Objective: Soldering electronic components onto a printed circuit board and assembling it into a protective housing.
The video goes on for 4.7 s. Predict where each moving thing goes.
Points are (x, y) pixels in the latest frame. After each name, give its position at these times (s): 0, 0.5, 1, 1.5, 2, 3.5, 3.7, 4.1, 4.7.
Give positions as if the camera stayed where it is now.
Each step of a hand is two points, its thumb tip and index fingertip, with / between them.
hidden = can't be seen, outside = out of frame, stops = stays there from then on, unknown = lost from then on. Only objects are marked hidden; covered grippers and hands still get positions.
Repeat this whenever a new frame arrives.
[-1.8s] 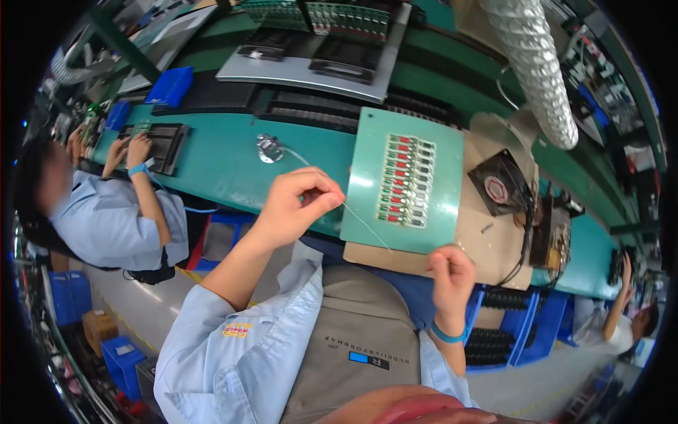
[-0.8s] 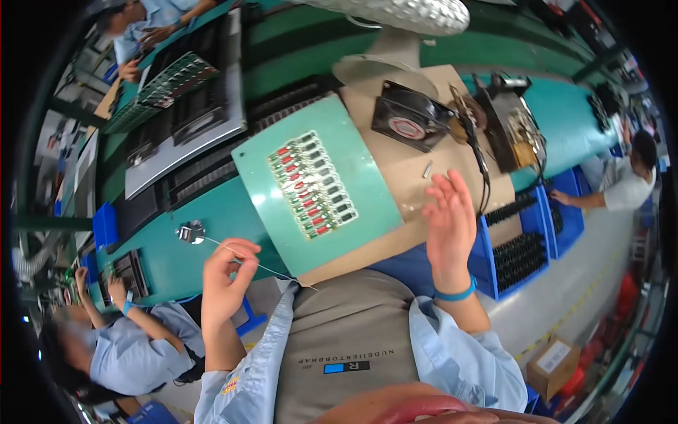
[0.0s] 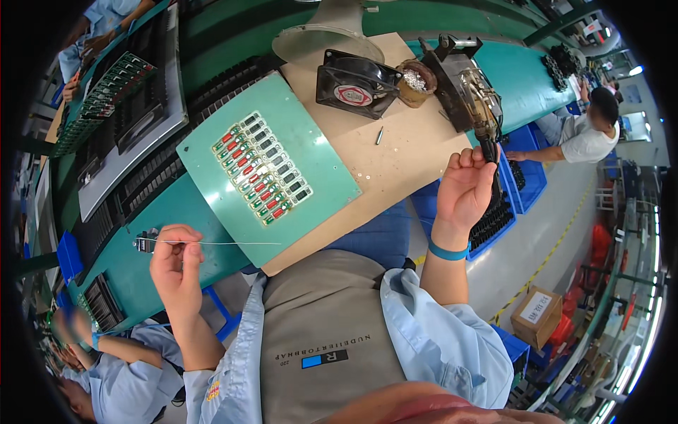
black soldering iron: (479, 125) (429, 132) (278, 166) (257, 154) (247, 148) (238, 146) (236, 145) (234, 145) (239, 152)
solder wire: (201, 243) (179, 222) (172, 143) (184, 133) (186, 134) (199, 130) (198, 130) (195, 130) (189, 143)
left hand: (197, 244)/(194, 238) (175, 226)/(170, 222) (166, 148)/(162, 144) (172, 142)/(168, 135) (178, 147)/(174, 140) (180, 149)/(176, 141) (180, 152)/(176, 143) (178, 157)/(173, 148) (184, 159)/(179, 149)
right hand: (493, 166)/(494, 142) (478, 182)/(473, 143) (311, 199)/(321, 165) (295, 198)/(303, 166) (288, 195)/(302, 159) (296, 198)/(310, 156) (298, 197)/(311, 156) (297, 197)/(310, 156) (313, 208)/(324, 166)

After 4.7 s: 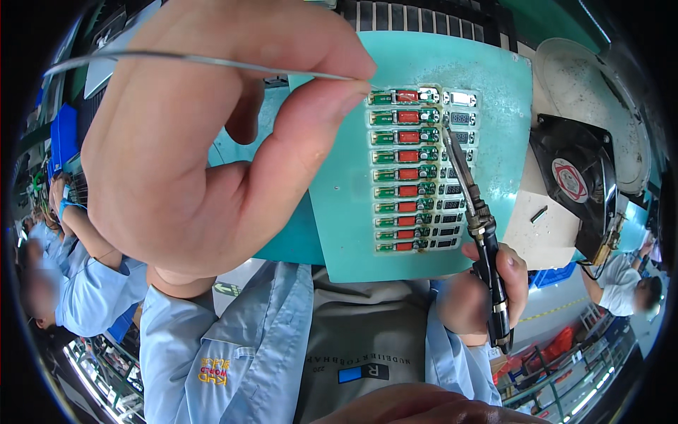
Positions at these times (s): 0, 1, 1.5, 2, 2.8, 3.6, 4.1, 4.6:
black soldering iron: (484, 235) (475, 223) (490, 235) (473, 235) (471, 235) (473, 255) (468, 246) (468, 246)
solder wire: (362, 81) (384, 105) (376, 102) (387, 128) (390, 125) (390, 158) (393, 159) (395, 150)
left hand: (322, 106)/(330, 85) (323, 97)/(330, 76) (354, 109)/(370, 89) (365, 130)/(386, 115) (371, 121)/(390, 106) (393, 143)/(411, 136) (387, 139)/(403, 132) (385, 138)/(400, 130)
right hand: (461, 294)/(504, 251) (454, 275)/(496, 236) (467, 300)/(510, 255) (454, 284)/(491, 256) (449, 286)/(489, 250) (451, 316)/(492, 273) (448, 304)/(486, 263) (448, 305)/(485, 267)

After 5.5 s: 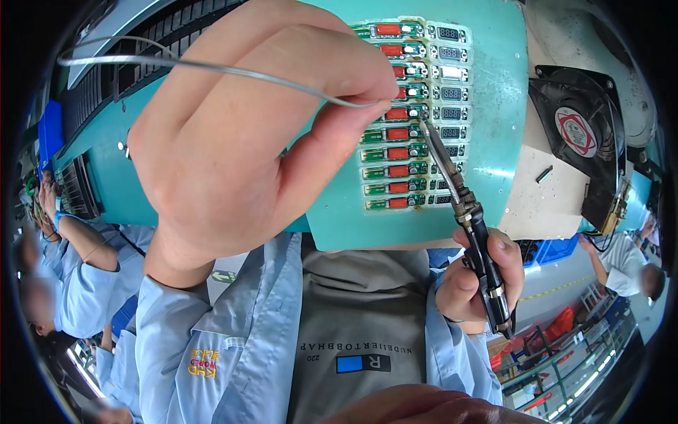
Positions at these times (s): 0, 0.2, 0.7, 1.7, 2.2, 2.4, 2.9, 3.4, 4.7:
black soldering iron: (470, 218) (468, 217) (470, 219) (469, 233) (465, 228) (466, 229) (477, 239) (466, 245) (462, 240)
solder wire: (377, 103) (377, 110) (384, 108) (391, 123) (394, 131) (396, 129) (390, 128) (393, 151) (403, 146)
right hand: (454, 283)/(496, 240) (452, 278)/(492, 236) (451, 279)/(492, 237) (451, 289)/(490, 252) (448, 282)/(485, 248) (447, 285)/(487, 250) (454, 297)/(496, 258) (450, 306)/(488, 266) (448, 296)/(483, 258)

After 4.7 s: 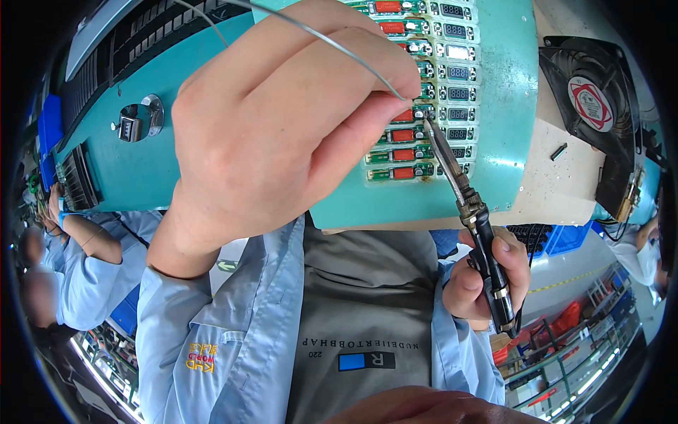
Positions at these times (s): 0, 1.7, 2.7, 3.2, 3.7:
black soldering iron: (475, 217) (473, 231) (482, 242) (470, 244) (471, 243)
solder wire: (406, 101) (412, 132) (412, 144) (413, 154) (418, 149)
left hand: (373, 95)/(398, 90) (384, 119)/(408, 117) (382, 135)/(403, 131) (385, 144)/(408, 142) (389, 140)/(412, 137)
right hand: (459, 279)/(497, 238) (455, 292)/(491, 252) (455, 300)/(501, 273) (452, 302)/(489, 265) (453, 301)/(488, 264)

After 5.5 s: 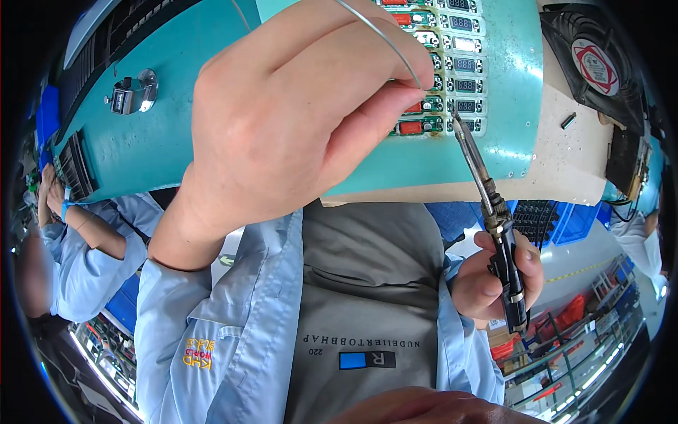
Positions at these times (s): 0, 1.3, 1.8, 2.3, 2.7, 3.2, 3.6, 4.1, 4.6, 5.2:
black soldering iron: (498, 220) (479, 221) (479, 222) (498, 231) (589, 221) (599, 261) (615, 199) (613, 177) (614, 115) (626, 134)
solder wire: (422, 89) (433, 112) (433, 107) (382, 116) (337, 128) (273, 97) (256, 106) (326, 269) (251, 200) (212, 86)
left hand: (382, 87)/(407, 82) (406, 104)/(426, 102) (408, 105)/(428, 102) unknown
right hand: (475, 282)/(525, 250) (457, 274)/(498, 247) (460, 274)/(500, 247) (481, 289)/(526, 260) (563, 251)/(582, 230) (572, 225)/(587, 221) (603, 157)/(620, 157) (603, 147)/(607, 140) (602, 117)/(600, 101) (519, 159)/(530, 138)

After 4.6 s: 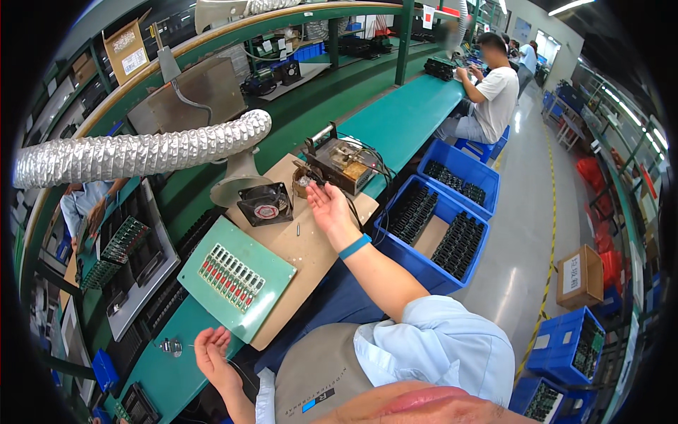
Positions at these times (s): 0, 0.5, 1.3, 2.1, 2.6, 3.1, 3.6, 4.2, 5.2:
green fixture plate with small circuit boards: (233, 278) (233, 278) (234, 277) (235, 276) (234, 276) (229, 279) (205, 293) (201, 301) (212, 318)
solder wire: (228, 359) (201, 338) (180, 331) (164, 335) (169, 326) (209, 316) (184, 334) (183, 335) (185, 341)
left hand: (207, 339)/(216, 335) (199, 336)/(210, 335) (199, 332)/(206, 321) (190, 340)/(195, 322) (196, 336)/(202, 317) (226, 318)/(216, 303) (208, 328)/(189, 308) (206, 328)/(190, 310) (205, 332)/(195, 318)
right hand: (329, 186)/(322, 183) (301, 267)/(292, 259) (287, 259)/(278, 243) (284, 254)/(279, 239) (284, 251)/(279, 240) (279, 253)/(273, 246) (277, 285)/(268, 260) (280, 291)/(270, 258) (277, 272)/(269, 256)

